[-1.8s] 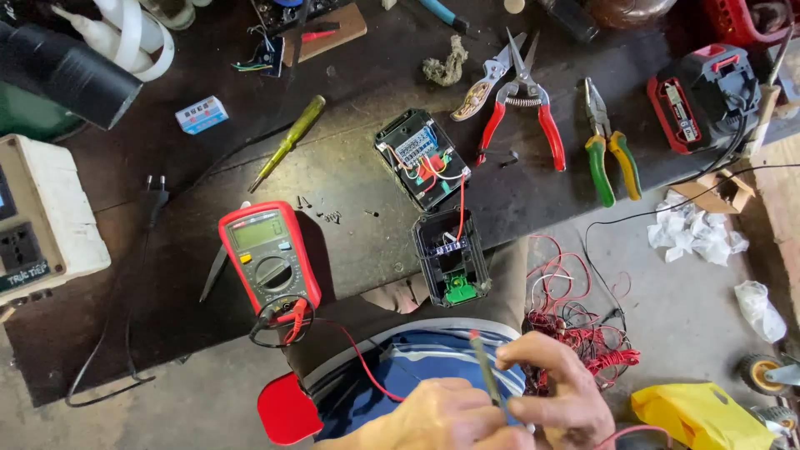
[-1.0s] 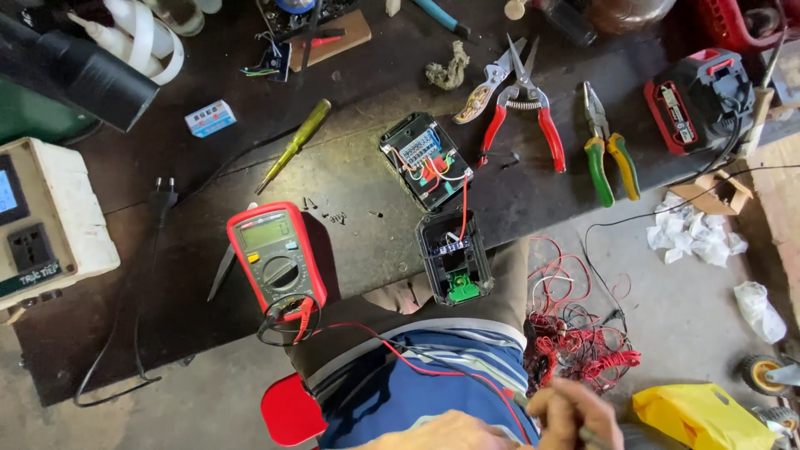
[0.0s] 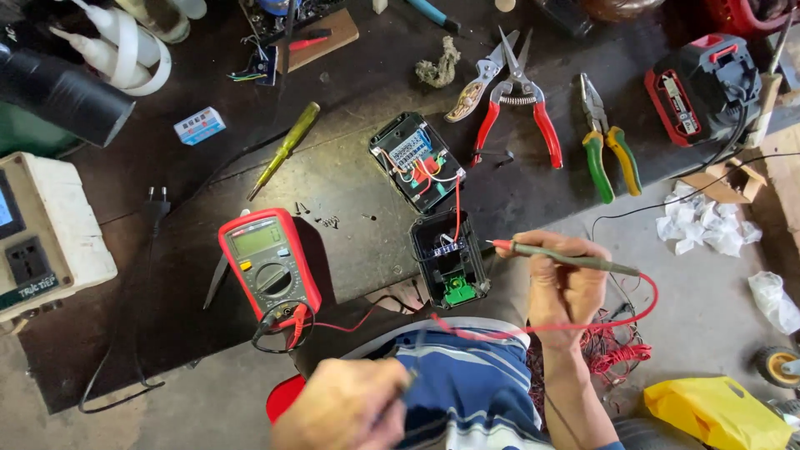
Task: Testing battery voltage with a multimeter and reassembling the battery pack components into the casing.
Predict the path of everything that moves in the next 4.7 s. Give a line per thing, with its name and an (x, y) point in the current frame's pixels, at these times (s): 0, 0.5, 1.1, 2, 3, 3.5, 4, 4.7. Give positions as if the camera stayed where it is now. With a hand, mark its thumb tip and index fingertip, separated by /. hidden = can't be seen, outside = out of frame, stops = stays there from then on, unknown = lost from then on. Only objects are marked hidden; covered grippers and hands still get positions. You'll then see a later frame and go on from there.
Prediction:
red-lead multimeter probe: (565, 257) (527, 270) (517, 270) stops
black-lead multimeter probe: (405, 379) (400, 344) (401, 321) (403, 326) (394, 330) (399, 324) (400, 323) (396, 317)
left hand: (398, 405)/(401, 402) (401, 350)/(413, 338) (423, 305)/(425, 291) (425, 304)/(426, 289) (405, 316)/(420, 294) (420, 300)/(423, 288) (422, 300)/(422, 288) (418, 294)/(419, 280)
right hand: (541, 257)/(559, 254) (499, 267)/(512, 264) (488, 265)/(501, 262) (487, 263)/(502, 259) (485, 253)/(482, 252) (487, 260)/(502, 256) stops

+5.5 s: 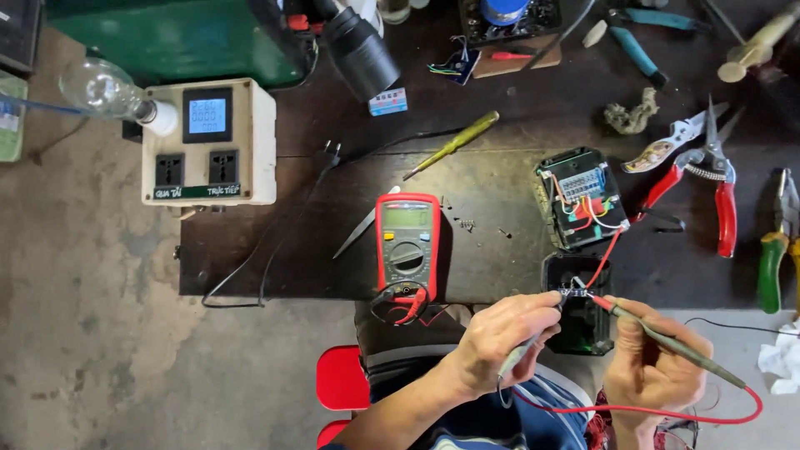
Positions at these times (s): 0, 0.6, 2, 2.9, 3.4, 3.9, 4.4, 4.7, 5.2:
red-lead multimeter probe: (666, 341) (649, 402) (529, 398) (566, 401) stops
black-lead multimeter probe: (529, 340) (572, 400) hidden hidden hidden hidden hidden hidden hidden
left hand: (547, 328)/(555, 318) (554, 427)/(578, 419) (401, 264)/(396, 281) (465, 381)/(486, 378) (386, 256)/(389, 282) (380, 257)/(390, 279) (388, 261)/(402, 260) (378, 263)/(392, 275) (378, 261)/(392, 277)
right hand: (628, 315)/(654, 324) (650, 409)/(657, 402) (551, 404)/(542, 401) (535, 402)/(548, 400) (533, 401)/(546, 396) (546, 402)/(545, 396) (523, 396)/(541, 395) stops

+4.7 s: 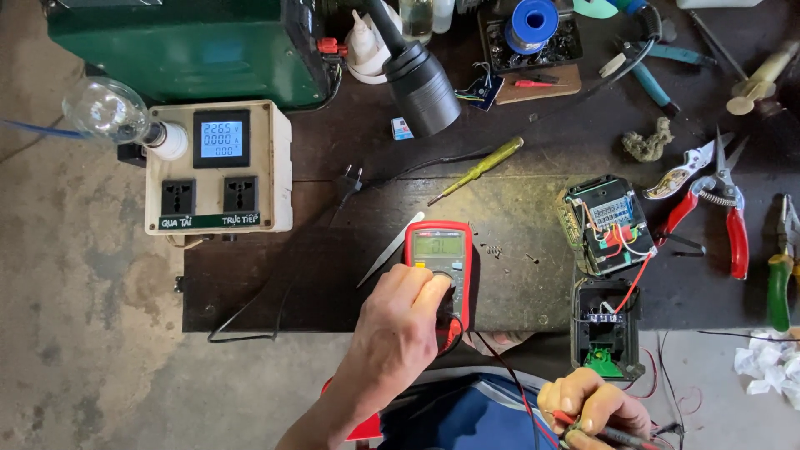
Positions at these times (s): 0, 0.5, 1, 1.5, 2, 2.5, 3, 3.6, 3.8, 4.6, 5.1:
red-lead multimeter probe: (612, 434) (613, 438) (611, 438) (610, 437) (611, 440) (610, 440) (609, 440) (613, 440) (612, 438) outside outside
left hand: (416, 295)/(433, 308) (415, 293)/(432, 310) (428, 291)/(437, 304) (450, 316)/(457, 301) (437, 301)/(447, 291) (426, 291)/(444, 297) (428, 291)/(446, 296) (442, 292)/(449, 286) (428, 291)/(443, 296) outside outside/(693, 428)
right hand: (564, 428)/(588, 429) (566, 433)/(589, 433) (565, 433)/(583, 430) (565, 434)/(583, 432) (564, 434)/(583, 433) (563, 434)/(582, 432) (561, 435)/(582, 435) (566, 436)/(583, 434) (564, 433)/(582, 432) outside/(638, 443) outside

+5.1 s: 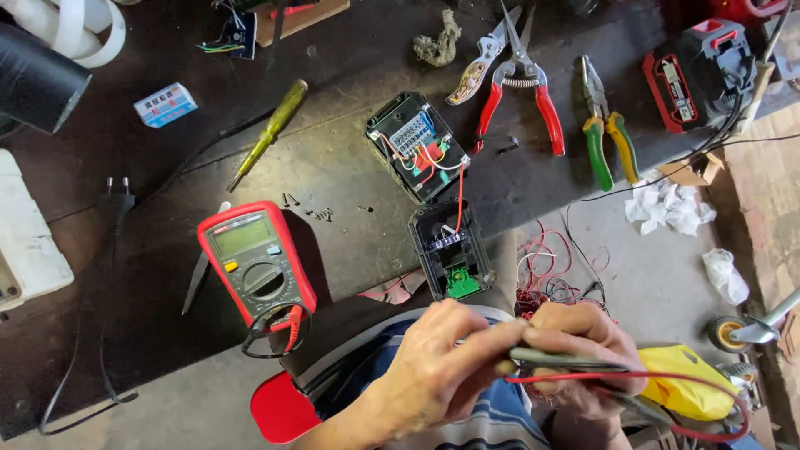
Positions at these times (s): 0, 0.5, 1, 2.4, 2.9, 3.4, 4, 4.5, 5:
red-lead multimeter probe: (606, 391) (579, 335) (597, 271) (528, 253) (529, 255) (534, 253) (536, 249) stops
black-lead multimeter probe: (556, 360) (551, 329) (571, 258) (505, 238) (509, 241) (513, 239) (515, 234) stops
left hand: (505, 361)/(519, 322) (508, 339)/(502, 321) (499, 346)/(470, 305) (452, 307)/(447, 291) (452, 308)/(447, 293) (451, 309)/(446, 293) (450, 321)/(437, 296) (245, 295)/(264, 291) (265, 286)/(264, 289)
right hand: (558, 382)/(534, 337) (528, 353)/(508, 325) (566, 270)/(553, 254) (485, 255)/(485, 234) (488, 257)/(489, 236) (493, 254)/(490, 235) (498, 251)/(494, 227) (495, 245)/(492, 226) (494, 242)/(498, 223)

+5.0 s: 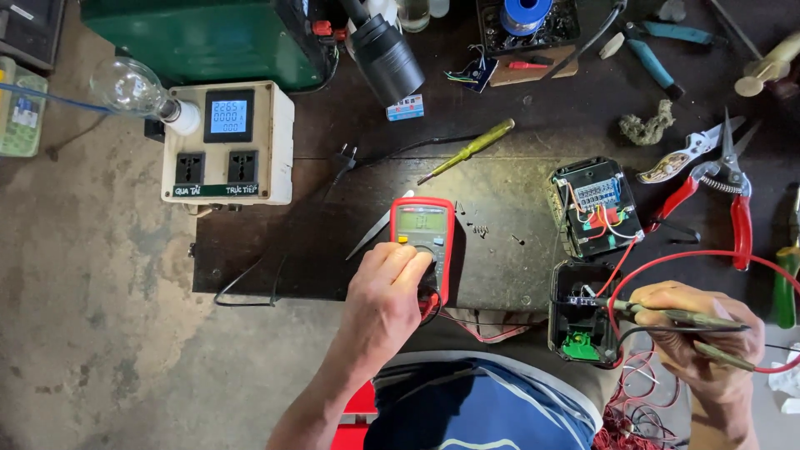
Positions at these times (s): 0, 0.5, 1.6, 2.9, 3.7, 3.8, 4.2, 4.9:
left hand: (424, 263)/(425, 264) (417, 260)/(424, 268) (427, 261)/(424, 268) (409, 260)/(423, 273) (409, 261)/(421, 281) (411, 259)/(422, 279) (414, 259)/(427, 274) (421, 255)/(439, 255)
right hand: (638, 318)/(649, 303) (637, 318)/(647, 299) (639, 316)/(645, 302) (636, 318)/(643, 302) (638, 319)/(639, 303) (638, 319)/(638, 303) (640, 319)/(638, 302) (653, 326)/(635, 307)

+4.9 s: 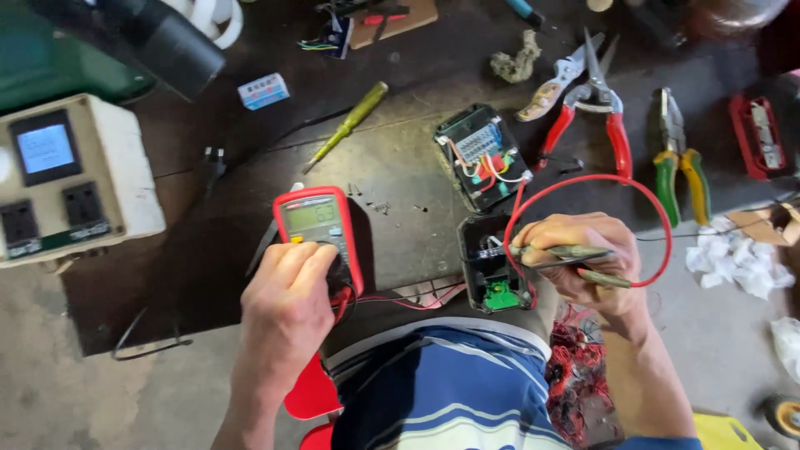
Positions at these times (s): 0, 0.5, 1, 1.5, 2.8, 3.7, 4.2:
left hand: (313, 257)/(331, 252) (318, 261)/(327, 271) (317, 259)/(325, 273) (310, 259)/(328, 267) (314, 253)/(331, 253) (316, 251)/(310, 266) (322, 256)/(319, 258)

